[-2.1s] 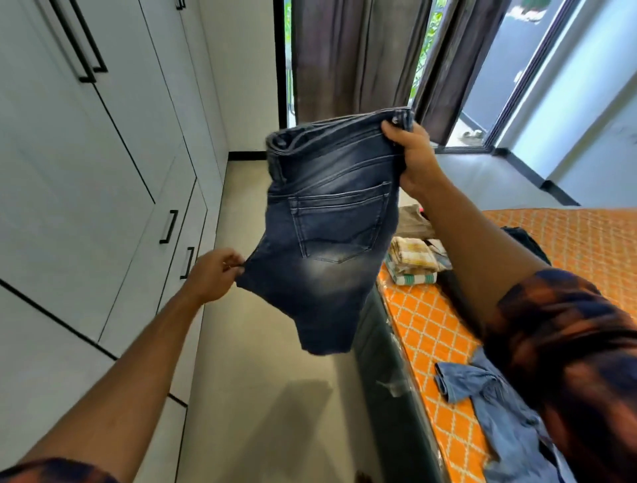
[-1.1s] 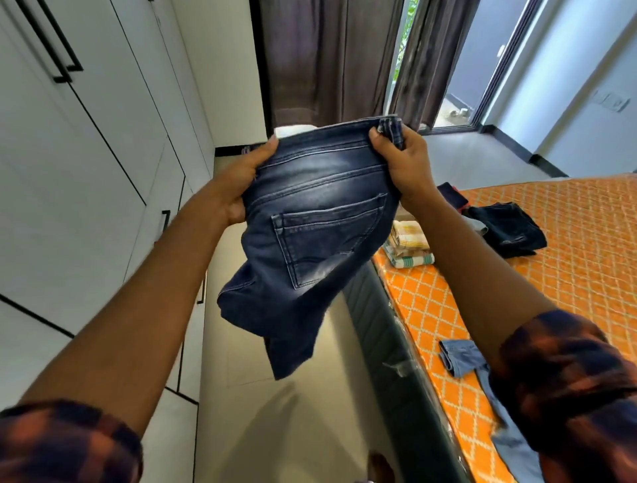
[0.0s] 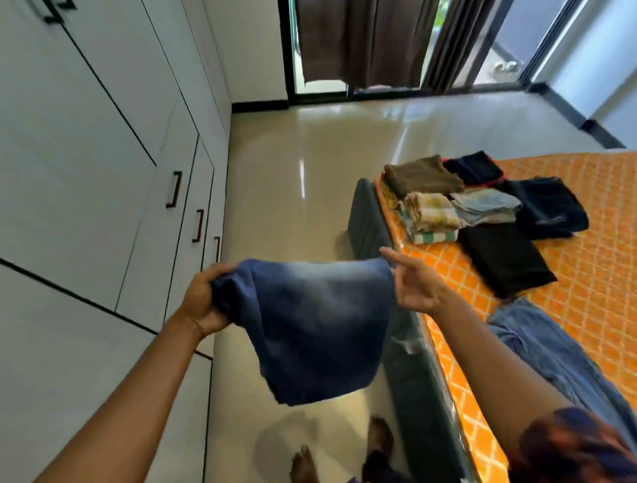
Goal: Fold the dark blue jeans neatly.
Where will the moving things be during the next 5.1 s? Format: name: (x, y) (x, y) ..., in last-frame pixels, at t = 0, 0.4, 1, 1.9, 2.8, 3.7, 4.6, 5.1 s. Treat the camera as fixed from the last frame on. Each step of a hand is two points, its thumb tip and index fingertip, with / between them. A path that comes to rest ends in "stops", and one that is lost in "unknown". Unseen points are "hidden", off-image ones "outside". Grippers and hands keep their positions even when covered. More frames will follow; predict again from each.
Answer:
dark blue faded jeans: (314, 324) (320, 349) (332, 372) (331, 388) (339, 458) outside (612, 451) (536, 390)
left hand: (241, 266)/(258, 273) (257, 313)/(266, 313) (312, 344)/(276, 313) (282, 332)/(272, 318) (295, 386)/(299, 389) (598, 237)/(598, 227) (519, 409)/(525, 409) (483, 351)/(480, 330)
right hand: (375, 258)/(365, 264) (370, 305)/(376, 279) (383, 363)/(376, 332) (372, 371)/(369, 338) (392, 405)/(402, 400) outside outside (550, 363)/(564, 350)

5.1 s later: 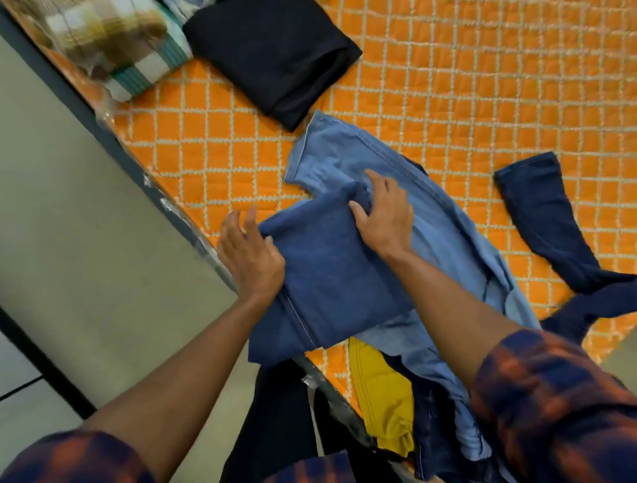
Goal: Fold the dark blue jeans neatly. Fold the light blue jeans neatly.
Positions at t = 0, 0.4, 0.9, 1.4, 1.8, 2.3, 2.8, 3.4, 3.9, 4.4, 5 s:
dark blue faded jeans: (326, 274) (319, 256) (319, 261) (326, 281) outside (285, 33) (284, 36) stops
light blue jeans: (443, 254) (443, 254) (443, 254) (443, 254) (443, 254) (443, 254) (443, 254) (443, 254) (408, 281) (409, 293) (394, 275)
left hand: (267, 241)/(254, 212) (345, 343)/(338, 286) (323, 323)/(334, 292) (278, 290)/(289, 242) outside (278, 64)/(269, 35) (248, 9)/outside (268, 33)/outside (335, 244)/(337, 217) (386, 303)/(380, 285) (383, 361)/(385, 349)
right hand: (355, 205)/(369, 176) (376, 335)/(355, 293) (377, 313)/(361, 292) (374, 232)/(353, 230) outside (317, 71)/(323, 54) (319, 28)/(335, 31) (331, 98)/(356, 92) (458, 258)/(461, 260) (516, 344)/(519, 352) (379, 303)/(368, 308)

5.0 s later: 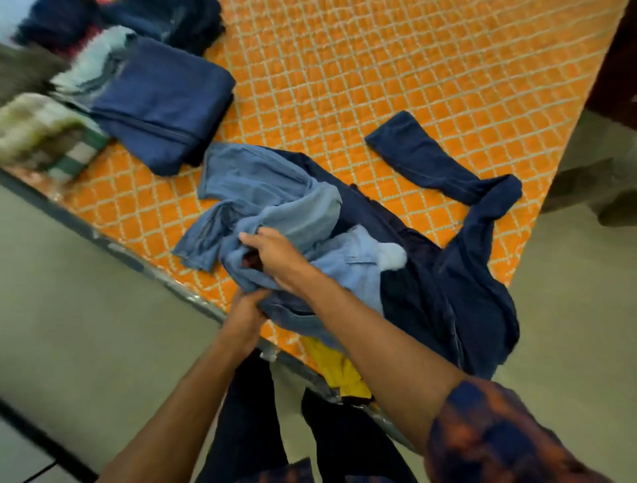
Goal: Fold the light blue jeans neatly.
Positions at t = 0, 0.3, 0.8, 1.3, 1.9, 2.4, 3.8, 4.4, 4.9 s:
light blue jeans: (294, 234) (212, 286) (98, 336) outside outside outside outside outside outside
left hand: (277, 289)/(286, 285) (162, 325)/(181, 312) (4, 353)/(41, 336) outside outside unknown
right hand: (241, 236)/(238, 245) (258, 278)/(272, 268) (97, 303)/(104, 292) outside outside outside outside outside outside

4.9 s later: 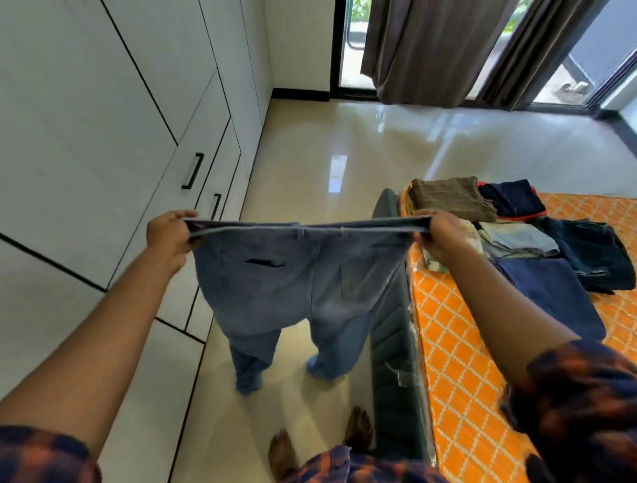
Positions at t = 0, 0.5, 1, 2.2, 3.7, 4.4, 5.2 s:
light blue jeans: (299, 284) (301, 237) (310, 323) (309, 345) (291, 291) (290, 316) (263, 355)
left hand: (191, 227)/(199, 214) (158, 212)/(160, 198) (208, 325)/(215, 318) (213, 292)/(230, 286) (241, 248)/(247, 240) (206, 276)/(215, 263) (148, 299)/(157, 284)
right hand: (426, 222)/(413, 216) (439, 222)/(438, 202) (406, 297)/(406, 301) (439, 310)/(443, 316) (266, 326)/(291, 284) (352, 310)/(345, 295) (350, 373)/(348, 363)

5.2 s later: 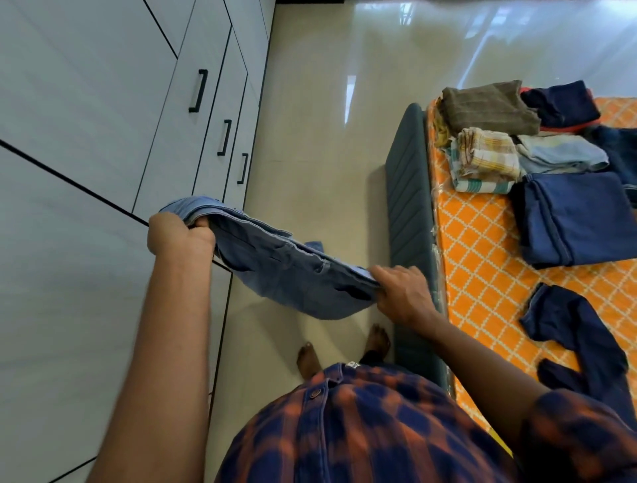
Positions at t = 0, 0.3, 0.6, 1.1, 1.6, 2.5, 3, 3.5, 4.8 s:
light blue jeans: (289, 269) (307, 268) (309, 270) (320, 296) (320, 297) (305, 258) (320, 239) (335, 122) (307, 285)
left hand: (171, 214)/(178, 199) (177, 232)/(184, 227) (200, 212)/(200, 213) (301, 230)/(293, 224) (306, 239)/(308, 224) (275, 240)/(256, 213) (273, 199)/(258, 183) (283, 24)/(276, 17) (276, 259)/(275, 257)
right hand: (374, 286)/(372, 278) (418, 267)/(411, 262) (418, 276)/(414, 262) (313, 234)/(303, 217) (311, 231)/(301, 245) (351, 243)/(352, 230) (370, 194)/(369, 181) (419, 8)/outside (341, 256)/(344, 251)

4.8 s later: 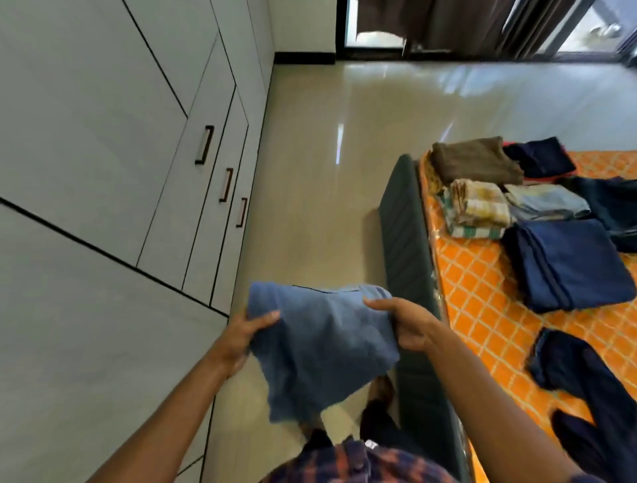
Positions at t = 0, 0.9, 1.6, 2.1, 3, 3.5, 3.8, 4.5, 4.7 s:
light blue jeans: (318, 344) (380, 408) outside outside outside outside outside (507, 437) (498, 431)
left hand: (289, 319)/(285, 313) (348, 376)/(344, 370) outside outside outside outside outside (505, 416)/(503, 376) (496, 448)/(488, 406)
right hand: (353, 314)/(354, 306) (459, 409)/(449, 394) outside outside outside outside outside (510, 398)/(515, 374) (532, 444)/(541, 418)

